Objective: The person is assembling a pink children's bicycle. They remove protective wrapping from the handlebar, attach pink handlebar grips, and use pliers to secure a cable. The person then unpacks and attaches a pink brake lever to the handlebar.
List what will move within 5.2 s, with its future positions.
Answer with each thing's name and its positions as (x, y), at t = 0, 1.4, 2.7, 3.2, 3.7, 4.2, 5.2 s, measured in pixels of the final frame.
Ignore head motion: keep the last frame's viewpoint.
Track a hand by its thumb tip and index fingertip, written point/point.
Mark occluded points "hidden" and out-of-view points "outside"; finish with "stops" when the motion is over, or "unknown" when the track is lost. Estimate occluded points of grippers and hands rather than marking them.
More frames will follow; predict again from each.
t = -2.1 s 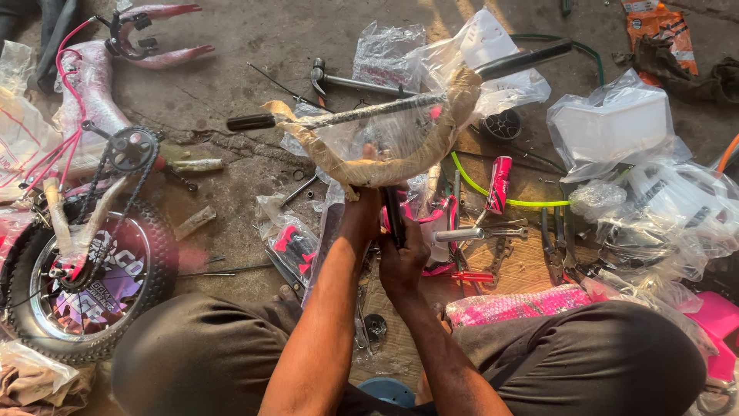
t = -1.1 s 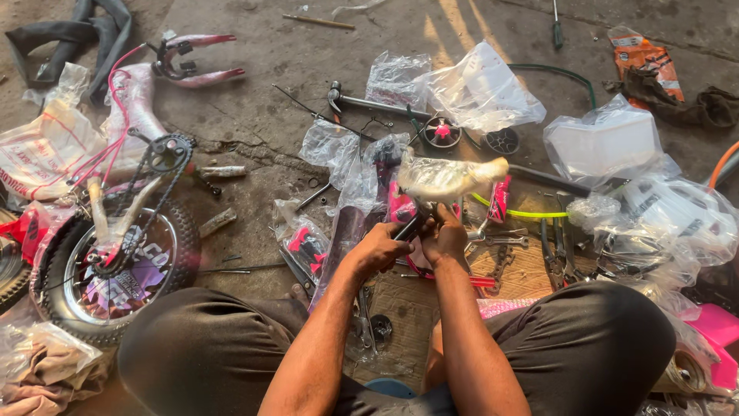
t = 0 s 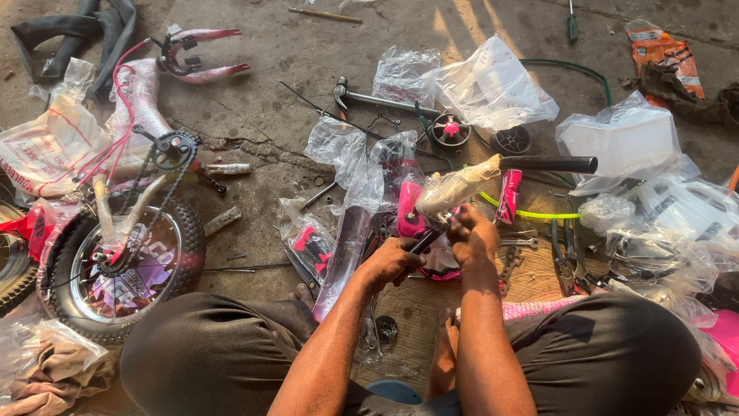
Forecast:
paper-wrapped black handlebar: (456, 187) (438, 179) (424, 168) (416, 199) (448, 198) stops
bagged pink and black grips: (312, 251) (312, 251) (312, 251) (300, 232) (312, 232) (405, 152) (390, 146)
silver socket wrench: (450, 216) (451, 217) (453, 184) (467, 251) stops
left hand: (424, 260)/(421, 261) (427, 260)/(430, 253) (428, 243)/(429, 226) (307, 236)/(294, 234) (312, 249)/(302, 252) (403, 191)/(398, 178) (381, 147)/(370, 152)
right hand: (472, 204)/(464, 203) (470, 200)/(468, 194) (441, 192)/(437, 192) (423, 212)/(424, 207) (370, 235)/(372, 233) (417, 176)/(410, 170) (340, 311)/(336, 301)

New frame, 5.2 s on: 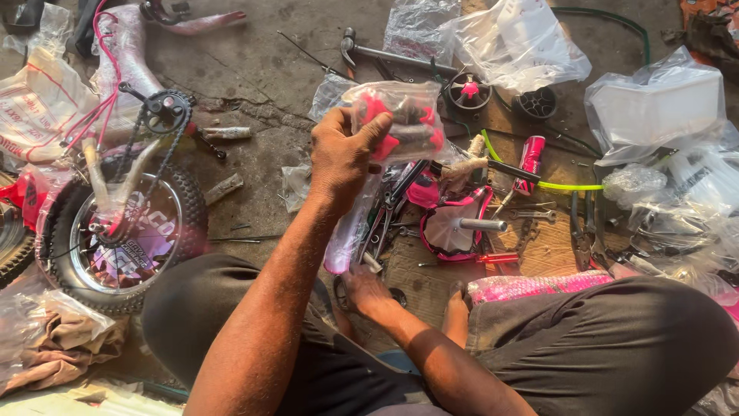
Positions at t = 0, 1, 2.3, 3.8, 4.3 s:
bagged pink and black grips: (396, 122) (397, 92) (454, 215) (435, 151) (428, 185)
large metal scissors: (369, 261) (397, 233) (442, 165) (434, 208) (435, 201)
left hand: (384, 121)/(372, 126) (379, 100)/(372, 80) (443, 202)/(438, 191) (424, 152)/(404, 166) (429, 195)/(429, 188)
right hand: (345, 290)/(341, 280) (422, 256)/(409, 234) (450, 212)/(441, 206) (456, 248)/(409, 212) (463, 241)/(411, 213)

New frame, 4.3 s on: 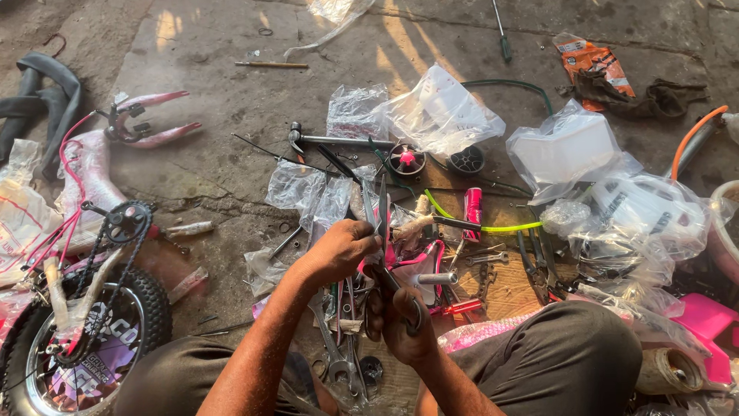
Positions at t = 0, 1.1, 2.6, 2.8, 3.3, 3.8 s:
bagged pink and black grips: (375, 243) (377, 249) (365, 288) (377, 293) (360, 284) (338, 290)
large metal scissors: (383, 257) (398, 249) (434, 245) (412, 254) (463, 253) (447, 257)
left hand: (380, 251)/(381, 245) (381, 252)/(377, 260) (375, 255)/(366, 250) (406, 227)/(414, 239) (388, 285)/(395, 277) (380, 266)/(386, 246)
right hand: (409, 290)/(366, 269) (427, 288)/(385, 272) (406, 262)/(413, 268) (396, 278)/(405, 255) (438, 270)/(460, 256) (424, 268)/(447, 257)

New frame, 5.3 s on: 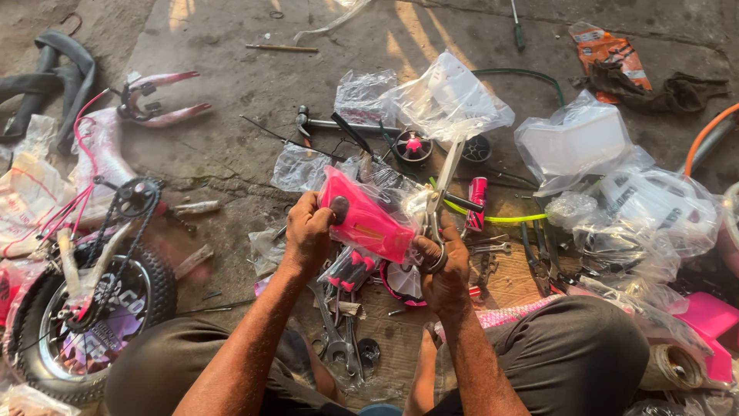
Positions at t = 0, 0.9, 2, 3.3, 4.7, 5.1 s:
large metal scissors: (439, 202) (377, 211) (337, 279) (335, 284) (603, 218) (525, 207)
pink plastic cover with black knob: (367, 216) (382, 255) (343, 213) (354, 208) (349, 226) (349, 226)
pink plastic bracket piece: (618, 317) (618, 317) (618, 317) (618, 317) (618, 317) (589, 294)
left hand: (328, 211)/(335, 207) (367, 263)/(371, 249) (323, 187)/(319, 194) (307, 239)/(300, 238) (634, 209)/(605, 199) (552, 197)/(543, 202)
right hand: (420, 239)/(427, 209) (381, 266)/(389, 216) (361, 302)/(326, 300) (335, 296)/(330, 308) (549, 281)/(585, 232) (575, 297)/(599, 281)

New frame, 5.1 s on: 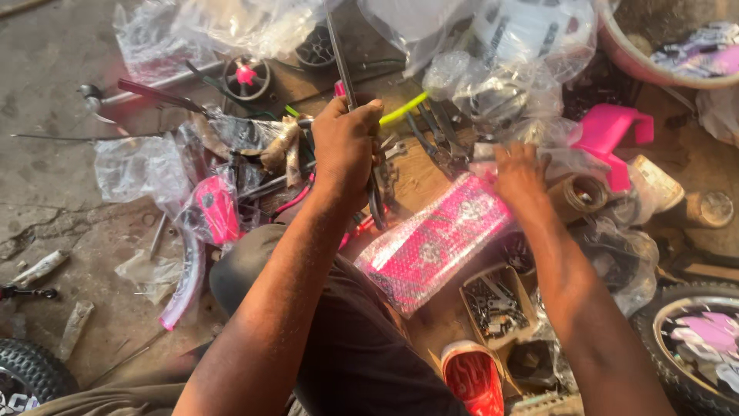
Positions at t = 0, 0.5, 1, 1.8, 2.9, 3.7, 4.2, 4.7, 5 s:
large metal scissors: (356, 127) (305, 139) (167, 230) (99, 300) (163, 307) (135, 344) (135, 330) (147, 318) (161, 276)
pink plastic bracket piece: (491, 170) (507, 146) (150, 276) (160, 242) (68, 236) (140, 209) (160, 211) (184, 201) (231, 201)
small clear plastic bag: (537, 162) (533, 153) (31, 342) (94, 263) (41, 258) (42, 233) (55, 232) (80, 225) (132, 229)
left hand: (379, 102)/(374, 111) (331, 83)/(330, 85) (218, 264)/(188, 163) (117, 242)/(119, 241) (104, 242)/(94, 234) (101, 219)/(98, 236) (101, 224)/(109, 221) (123, 219)/(134, 221) (174, 227)/(181, 224)
right hand: (480, 178)/(497, 150) (523, 121)/(518, 117) (181, 234)/(143, 239) (189, 305)/(176, 288) (222, 303)/(184, 306) (183, 382)/(155, 341) (191, 354)/(159, 331) (202, 334)/(173, 319) (228, 297)/(187, 272)

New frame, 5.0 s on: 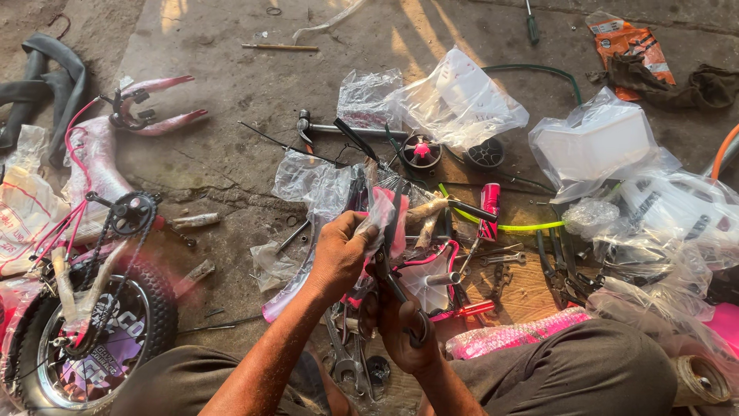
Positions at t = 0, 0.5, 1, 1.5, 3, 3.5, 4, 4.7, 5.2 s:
paper-wrapped black handlebar: (416, 213) (416, 213) (416, 213) (416, 213) (416, 213) (414, 217) (408, 228) (264, 244) (280, 226)
large metal scissors: (385, 263) (388, 269) (389, 266) (465, 200) (427, 268) stops
pink plastic bracket piece: (388, 225) (403, 224) (369, 263) (371, 256) (371, 256) (371, 256) (371, 256) (371, 256) (373, 245)
small clear plastic bag: (381, 220) (389, 234) (375, 248) (330, 205) (321, 236) hidden hidden hidden hidden
left hand: (375, 229)/(376, 228) (374, 264)/(376, 258) (354, 260)/(372, 257) (310, 211)/(308, 206) (314, 222)/(310, 202) (91, 198)/outside (266, 185)/(253, 173) (320, 216)/(323, 212) (300, 216)/(306, 205)
right hand: (419, 304)/(371, 268) (409, 306)/(372, 283) (414, 293)/(376, 280) (448, 213)/(467, 203) (349, 206)/(332, 210) (450, 219)/(462, 197) (445, 237)/(459, 234) (363, 206)/(368, 194) (358, 265)/(366, 253)

